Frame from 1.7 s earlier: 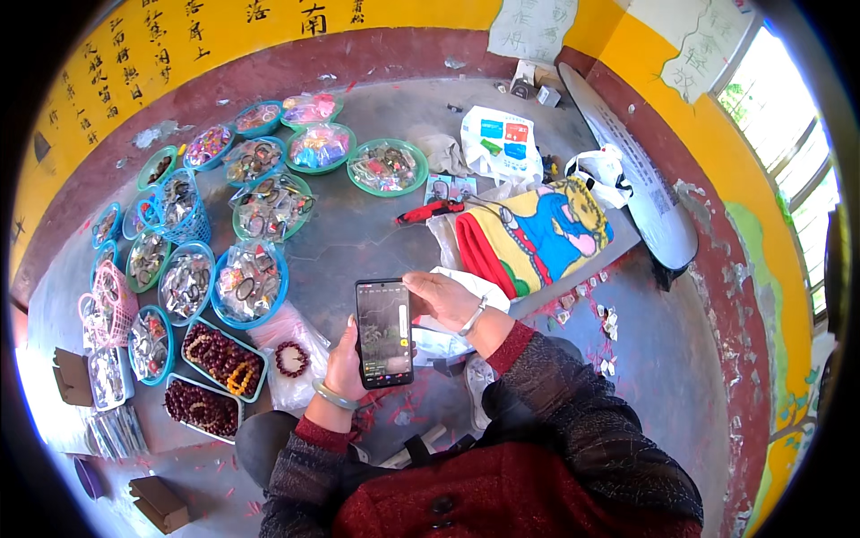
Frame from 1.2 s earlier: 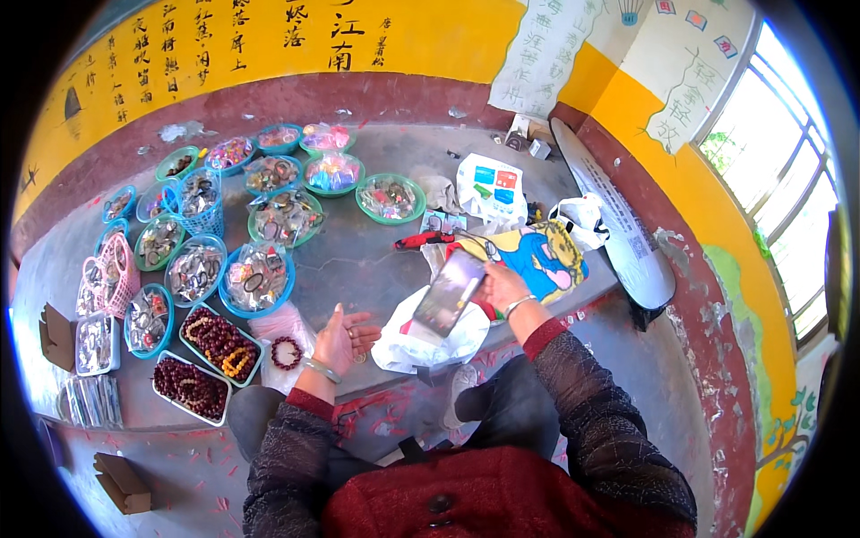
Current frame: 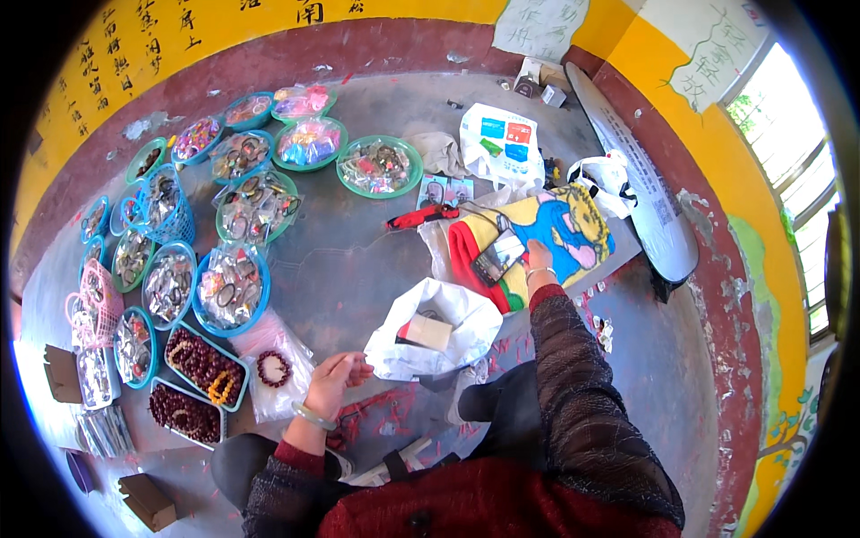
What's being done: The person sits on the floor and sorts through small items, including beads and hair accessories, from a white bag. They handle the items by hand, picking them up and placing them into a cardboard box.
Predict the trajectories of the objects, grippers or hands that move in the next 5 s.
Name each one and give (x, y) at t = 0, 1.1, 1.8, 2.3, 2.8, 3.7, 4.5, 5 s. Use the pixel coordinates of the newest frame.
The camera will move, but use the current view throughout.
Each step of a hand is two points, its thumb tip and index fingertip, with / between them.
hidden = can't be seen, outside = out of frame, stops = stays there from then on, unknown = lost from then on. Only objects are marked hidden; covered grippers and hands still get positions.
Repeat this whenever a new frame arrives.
plain white plastic bag: (434, 331) (399, 322) (393, 333) stops
stack of small zip bags with red edge: (425, 332) (425, 332) (382, 348) (392, 334) (376, 420) (351, 429) (359, 427) (309, 386)
single small clear zip bag: hidden hidden hidden hidden hidden hidden (364, 378) (376, 346)
left hand: (348, 356)/(364, 358) (366, 365)/(366, 354) (381, 405)/(382, 397) (375, 399)/(373, 386) (380, 397)/(373, 376) (362, 398)/(362, 386) (377, 413)/(376, 391) (317, 381)/(310, 373)
right hand: (528, 239)/(528, 237) (411, 363)/(404, 355) (398, 345)/(403, 334) (398, 311)/(403, 305) (393, 388)/(381, 375) (371, 373)/(377, 372) (374, 360)/(376, 362) (394, 328)/(391, 331)

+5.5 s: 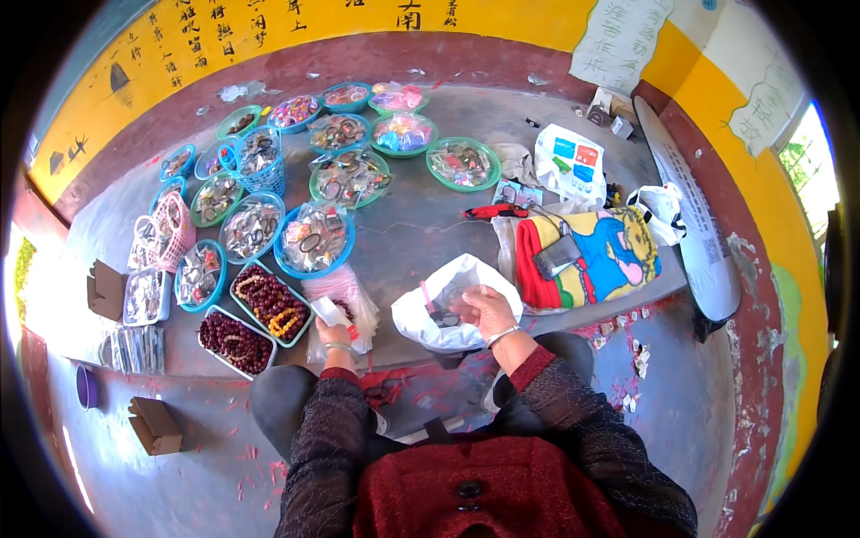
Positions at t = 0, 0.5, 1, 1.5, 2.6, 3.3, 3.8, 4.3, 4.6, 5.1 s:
single small clear zip bag: (447, 296) (428, 307) (422, 303) (426, 311) (427, 334) (428, 339) (407, 342) (416, 343) (419, 340) (430, 330)
left hand: (336, 322)/(320, 309) (423, 308)/(428, 304) (409, 317)/(415, 320) (414, 319)/(419, 323) (416, 335)/(422, 332) (418, 343)/(422, 338) (412, 342)/(409, 341) (418, 343)/(413, 342) (420, 341)/(419, 344) (423, 339)/(423, 327)
right hand: (466, 293)/(467, 293) (449, 298)/(448, 294) (434, 320)/(427, 318) (435, 323)/(433, 325) (431, 346)/(435, 340) (437, 345)/(439, 341) (422, 348)/(416, 340) (429, 350)/(427, 346) (431, 347)/(430, 346) (433, 341)/(435, 342)

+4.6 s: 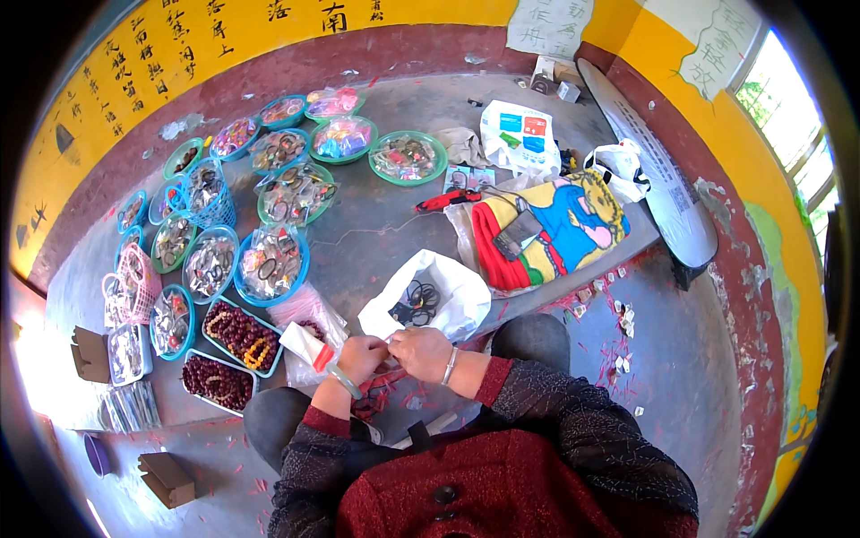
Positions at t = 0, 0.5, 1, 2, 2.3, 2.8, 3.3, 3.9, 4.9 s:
single small clear zip bag: (388, 348) (397, 336) (395, 344) (395, 337) (398, 347) (378, 333) stops
left hand: (389, 349)/(389, 352) (392, 346)/(390, 334) (388, 360)/(390, 354) (400, 359)/(400, 349) (393, 343)/(397, 329) (368, 334)/(377, 332) stops
right hand: (400, 353)/(400, 352) (402, 347)/(405, 346) (398, 355)/(401, 353) (400, 352)/(398, 349) (404, 343)/(388, 329) (404, 324)/(384, 310) (418, 306)/(416, 301) (424, 305)/(429, 295) (418, 281)/(401, 290)

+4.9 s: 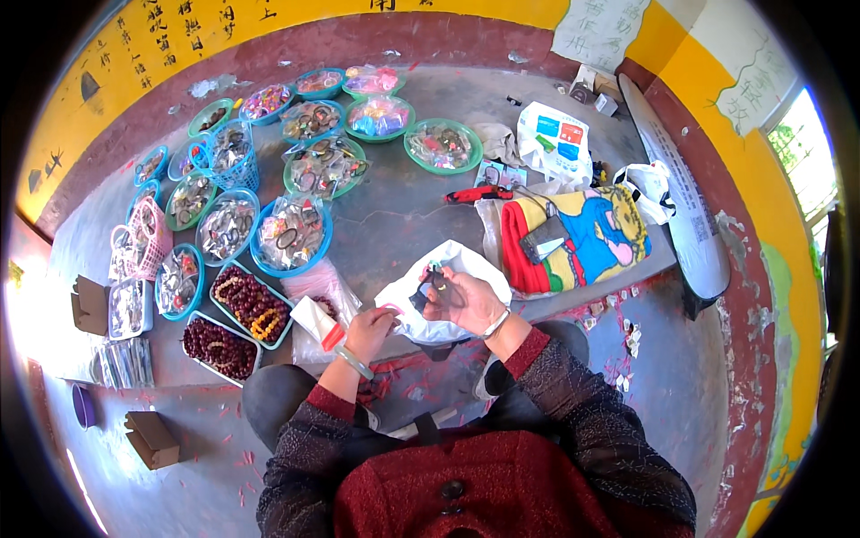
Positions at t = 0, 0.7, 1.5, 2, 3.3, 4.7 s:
single small clear zip bag: (398, 316) (402, 317) (407, 322) (408, 324) (402, 333) (404, 336)
bunch of black hair ties with charms: (438, 288) (430, 299) (421, 319) (420, 316) (418, 326) (425, 329)
left hand: (388, 316)/(396, 316) (396, 319)/(405, 318) (405, 323)/(412, 323) (406, 325)/(411, 323) (406, 323)/(413, 324) (404, 319)/(417, 317)
right hand: (448, 272)/(429, 278) (430, 295)/(424, 300) (413, 322)/(421, 317) (422, 325)/(421, 310) (419, 322)/(411, 312) (422, 335)/(415, 322)

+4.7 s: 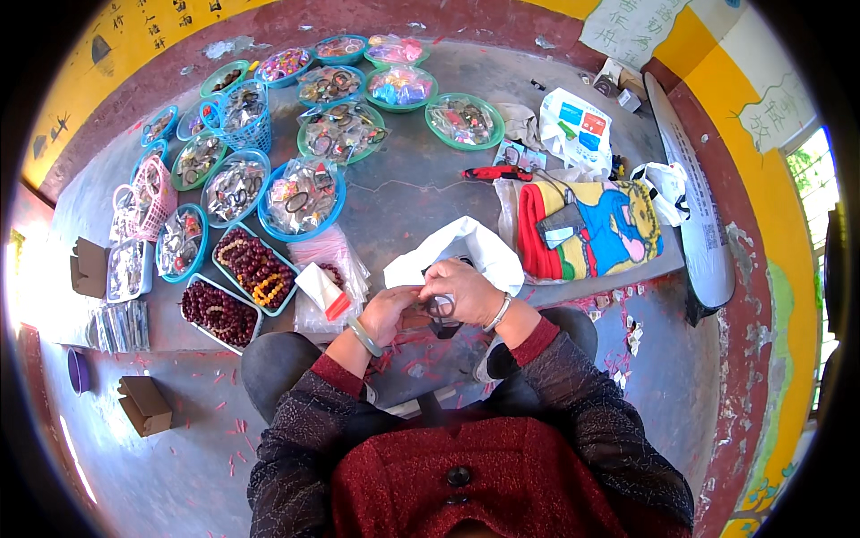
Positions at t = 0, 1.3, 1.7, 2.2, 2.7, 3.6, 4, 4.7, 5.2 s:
single small clear zip bag: (413, 311) (416, 300) (416, 288) (409, 279) (414, 281) (416, 285) (420, 285) (412, 287) (407, 283)
bunch of black hair ties with charms: (437, 305) (435, 292) (455, 270) (444, 281) (433, 304) (430, 308) (430, 309) (428, 311) (466, 262)
left hand: (414, 294)/(427, 292) (429, 312)/(433, 280) (413, 287)/(420, 279) (406, 279)/(409, 272) (411, 285)/(415, 271) (408, 283)/(408, 249) (414, 292)/(416, 252) (411, 286)/(400, 259) (402, 286)/(406, 283)
right hand: (433, 312)/(426, 297) (439, 284)/(428, 265) (454, 267)/(445, 257) (440, 279)/(435, 283) (432, 295)/(424, 279) (432, 298)/(423, 279) (430, 298)/(425, 288) (426, 308)/(426, 303) (458, 259)/(452, 259)

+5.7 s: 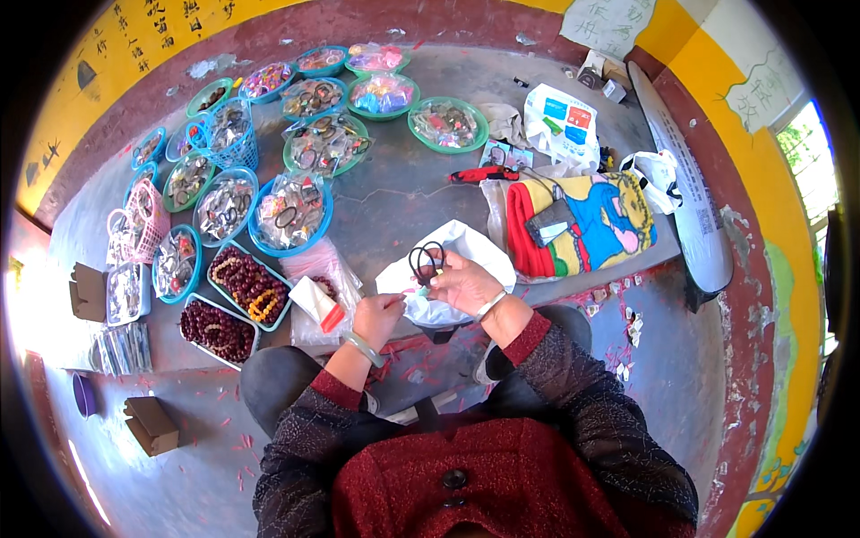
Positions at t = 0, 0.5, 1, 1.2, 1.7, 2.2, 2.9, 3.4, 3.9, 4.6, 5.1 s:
bunch of black hair ties with charms: (426, 265) (403, 286) (408, 285) (409, 290) (407, 287) (407, 290) (407, 295) (409, 294) (415, 283) (422, 288) (430, 284)
left hand: (400, 302)/(402, 298) (410, 311)/(406, 316) (419, 312)/(414, 309) (421, 314)/(417, 308) (417, 311)/(411, 310) (422, 308)/(420, 300) (423, 313)/(423, 305) (419, 308)/(417, 292) (424, 310)/(416, 279) (420, 308)/(417, 301) (419, 304)/(422, 298)
right hand: (436, 279)/(428, 254) (417, 305)/(402, 270) (423, 300)/(407, 266) (423, 301)/(406, 271) (420, 301)/(413, 284) (420, 301)/(419, 289) (422, 306)/(420, 300) (418, 300)/(414, 288) (424, 293)/(418, 289) (421, 306)/(420, 294) (413, 297)/(416, 282)

